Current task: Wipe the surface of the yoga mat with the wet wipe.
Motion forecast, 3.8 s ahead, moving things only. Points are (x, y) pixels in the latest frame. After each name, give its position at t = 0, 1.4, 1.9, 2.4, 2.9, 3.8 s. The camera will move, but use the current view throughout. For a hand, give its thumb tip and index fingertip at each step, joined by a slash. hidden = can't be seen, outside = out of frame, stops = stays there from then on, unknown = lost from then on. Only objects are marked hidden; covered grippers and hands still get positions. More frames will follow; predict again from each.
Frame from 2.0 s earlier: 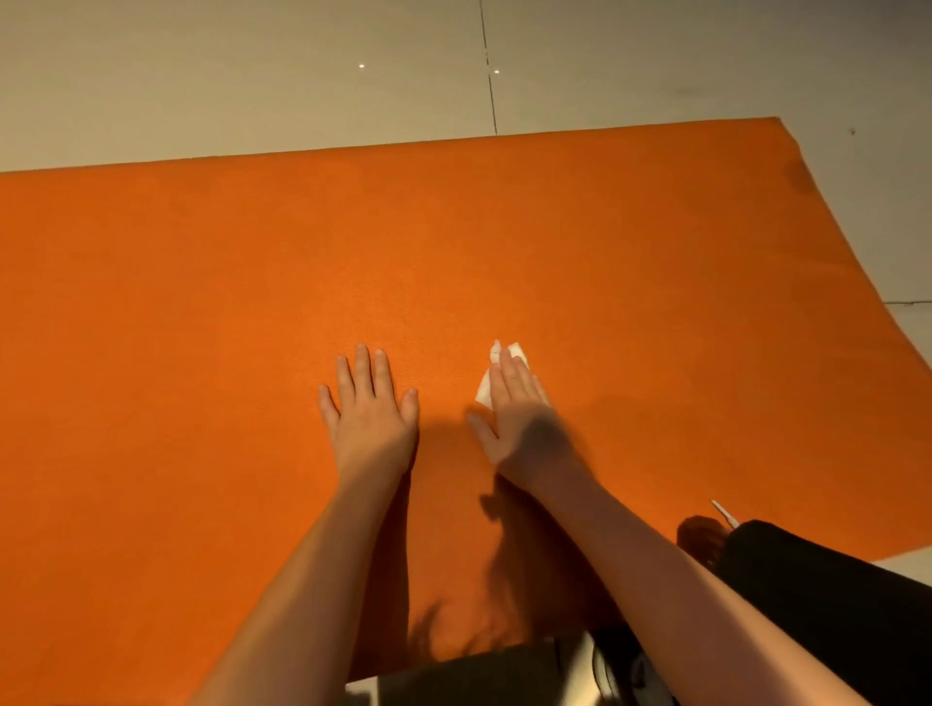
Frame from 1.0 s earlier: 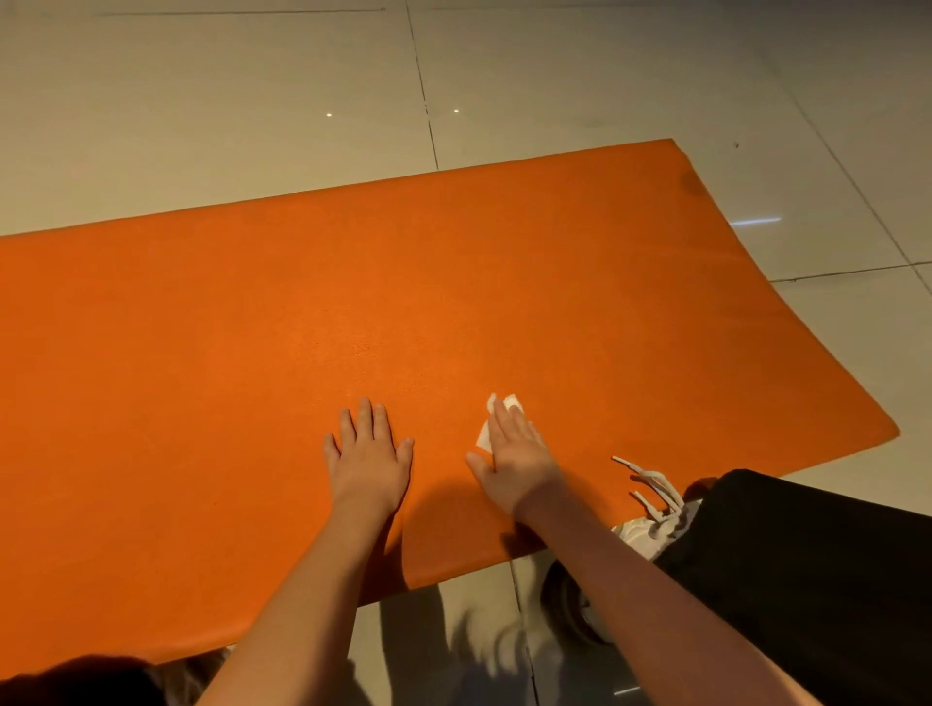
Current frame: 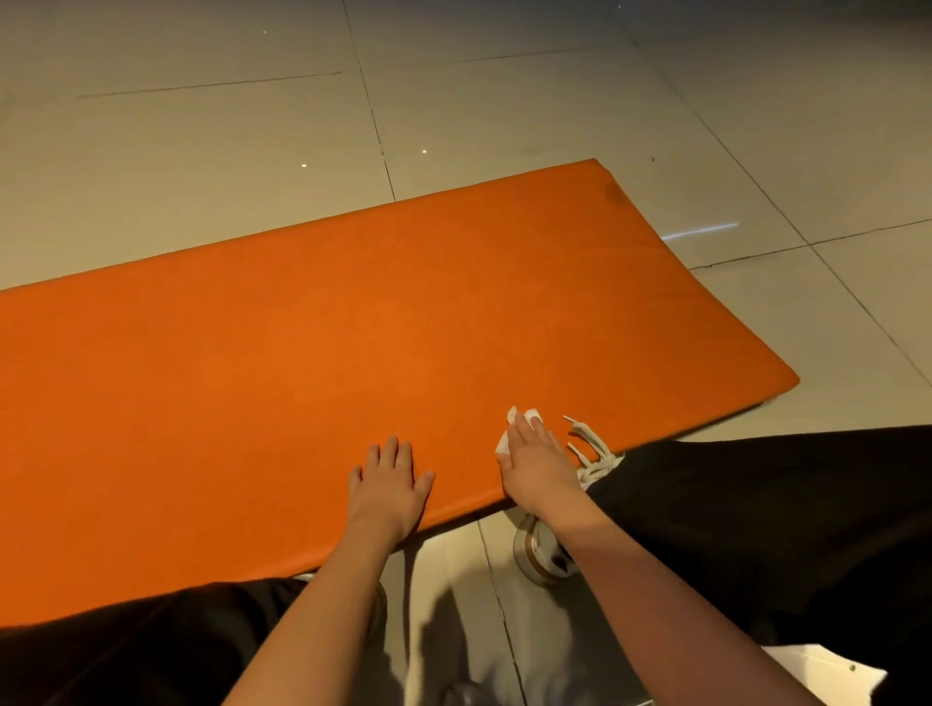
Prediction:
white wet wipe: (520, 432) (516, 439) (537, 413) (534, 400) (501, 388) (481, 367)
left hand: (429, 464)/(403, 434) (451, 454)/(426, 421) (455, 438)/(429, 407) (447, 419)/(421, 388) (445, 418)/(421, 393) (445, 411)/(422, 390)
right hand: (502, 447)/(511, 413) (501, 450)/(511, 439) (513, 424)/(529, 399) (511, 413)/(527, 383) (482, 409)/(491, 381) (462, 387)/(475, 356)

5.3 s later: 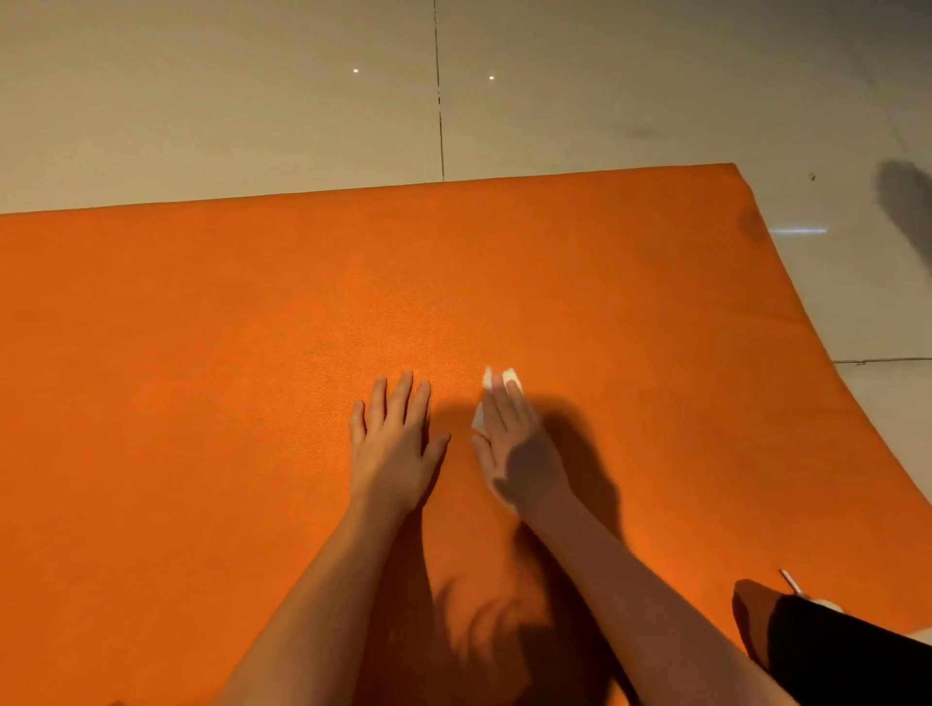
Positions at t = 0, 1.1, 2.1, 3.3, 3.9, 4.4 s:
white wet wipe: (498, 399) (532, 303) (523, 265) (487, 216) (495, 222) (541, 260)
left hand: (445, 427)/(423, 379) (451, 371)/(429, 337) (443, 356)/(422, 324) (441, 332)/(422, 301) stops
right hand: (473, 435)/(482, 393) (513, 322)/(527, 286) (504, 282)/(521, 249) (469, 231)/(481, 195) (471, 244)/(488, 202) (521, 280)/(537, 241)

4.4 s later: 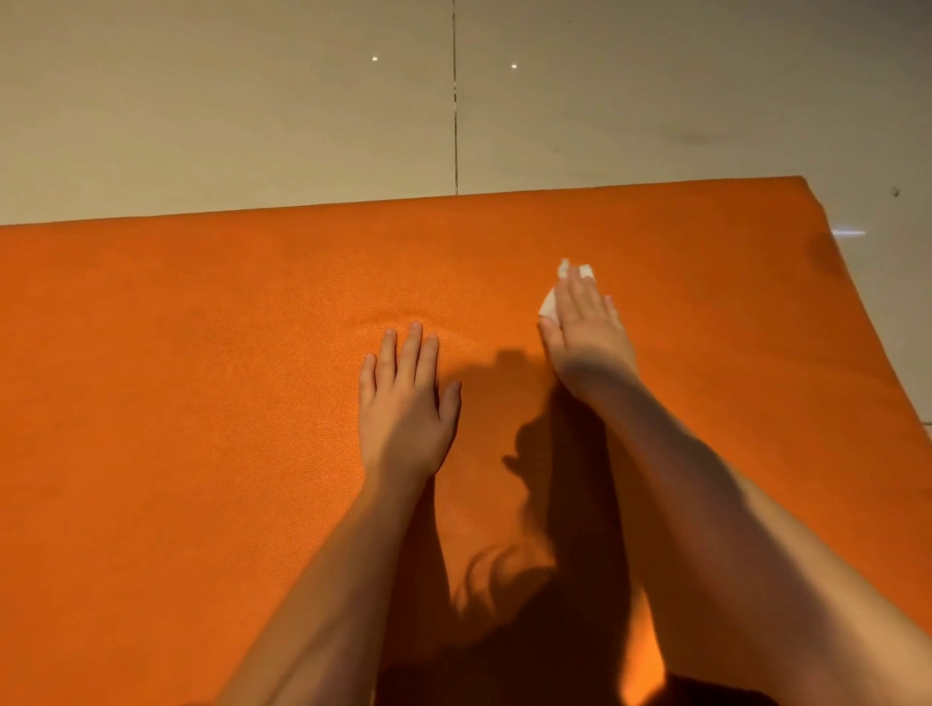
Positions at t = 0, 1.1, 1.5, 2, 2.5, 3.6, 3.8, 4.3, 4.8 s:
white wet wipe: (569, 291) (580, 419) (610, 468) (652, 534) (666, 606) outside outside outside outside
left hand: (452, 377)/(427, 337) (475, 422)/(441, 372) (504, 484)/(464, 428) (546, 551)/(492, 482) (562, 594)/(512, 524) outside/(581, 647) outside/(599, 652) outside/(613, 661) outside/(636, 635)
right hand: (545, 315)/(564, 268) (568, 457)/(569, 394) (604, 509)/(595, 439) (618, 565)/(636, 501) (643, 644)/(654, 558) outside/(763, 700) outside outside outside/(815, 672)

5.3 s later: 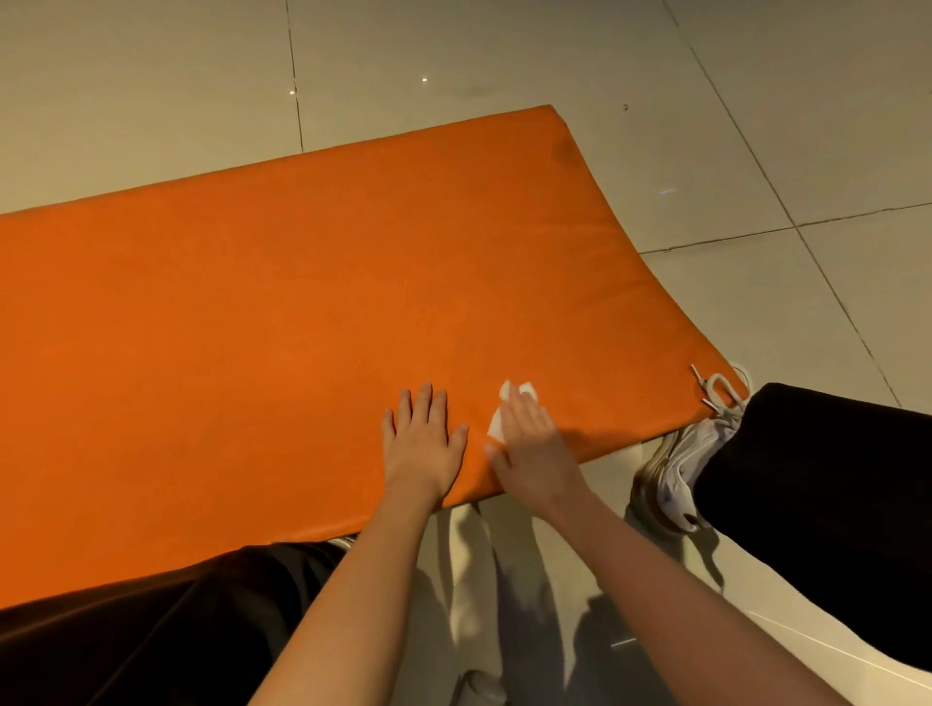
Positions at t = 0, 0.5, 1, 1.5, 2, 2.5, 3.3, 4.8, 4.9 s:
white wet wipe: (514, 412) (500, 380) (514, 341) (518, 302) (489, 286) (468, 264) (465, 214) (484, 163) (511, 159)
left hand: (463, 417)/(438, 382) (460, 412)/(436, 378) (445, 381)/(421, 350) (443, 342)/(416, 316) (438, 323)/(414, 308) (432, 310)/(409, 297) (430, 260)/(402, 242) (470, 250)/(446, 232) (472, 249)/(447, 231)
right hand: (485, 434)/(508, 389) (483, 398)/(492, 357) (501, 357)/(504, 324) (500, 318)/(511, 288) (475, 304)/(478, 274) (459, 287)/(453, 256) (453, 236)/(453, 210) (472, 181)/(477, 148) (495, 172)/(503, 143)

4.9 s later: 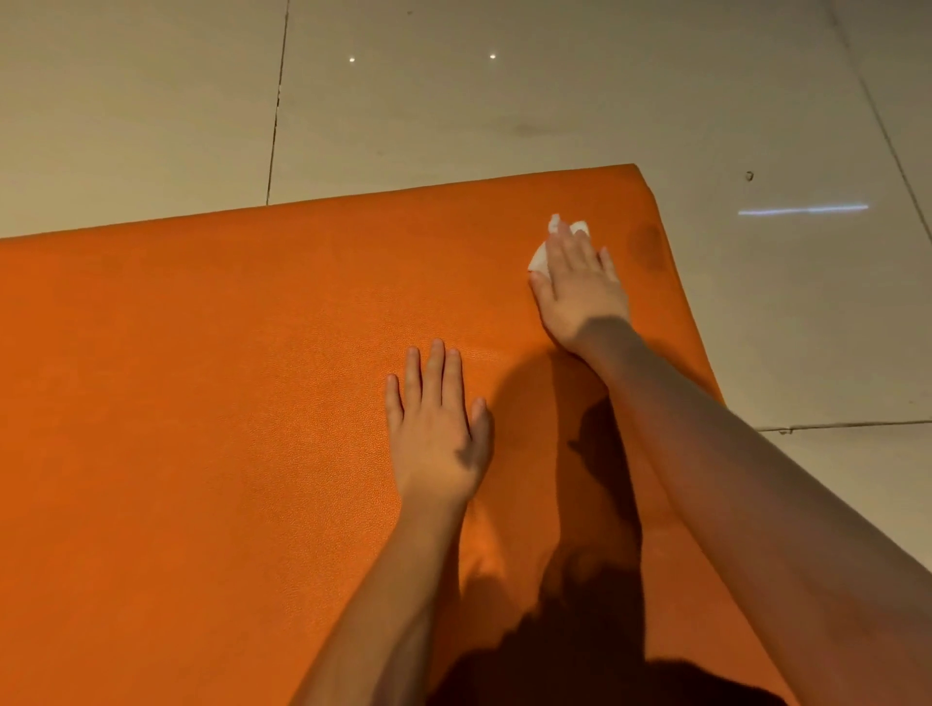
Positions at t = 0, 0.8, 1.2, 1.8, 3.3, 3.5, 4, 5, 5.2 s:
white wet wipe: (561, 249) (591, 355) (605, 443) (640, 589) outside outside (779, 700) (730, 533) (703, 527)
left hand: (478, 394)/(447, 351) (483, 429)/(453, 381) (499, 481)/(464, 425) (545, 603)/(510, 534) outside/(574, 632) outside/(574, 627) (625, 692)/(586, 605) (600, 610)/(549, 516) (602, 608)/(552, 518)
right hand: (534, 268)/(553, 221) (567, 379)/(581, 332) (581, 473)/(590, 412) (625, 630)/(619, 548) outside outside/(773, 693) outside/(742, 630) (707, 563)/(712, 491) (664, 554)/(691, 487)

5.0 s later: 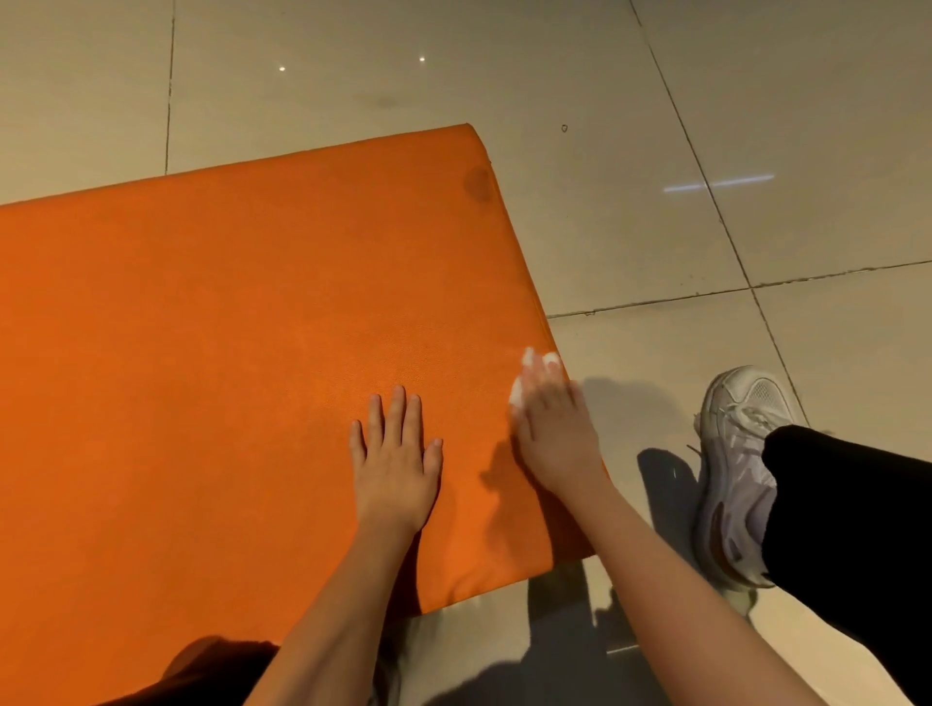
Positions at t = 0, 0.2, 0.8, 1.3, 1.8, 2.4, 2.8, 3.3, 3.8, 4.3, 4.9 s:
white wet wipe: (537, 380) (519, 380) (490, 358) (512, 301) (502, 286) (438, 261) (433, 233) (430, 164) (452, 146) (454, 165) (493, 222)
left hand: (436, 437)/(408, 389) (438, 436)/(412, 391) (424, 385)/(397, 348) (421, 390)/(399, 362) (404, 340)/(376, 311) (391, 298)/(361, 275) (385, 256)/(356, 233) (391, 253)/(364, 234) (392, 253)/(365, 235) (393, 254)/(366, 237) (399, 258)/(368, 232)
right hand: (518, 400)/(528, 356) (491, 402)/(512, 354) (473, 380)/(482, 336) (490, 319)/(504, 283) (479, 304)/(496, 270) (422, 284)/(421, 249) (416, 254)/(417, 226) (414, 179)/(418, 144) (430, 158)/(446, 126) (435, 184)/(448, 147) (488, 241)/(490, 211)

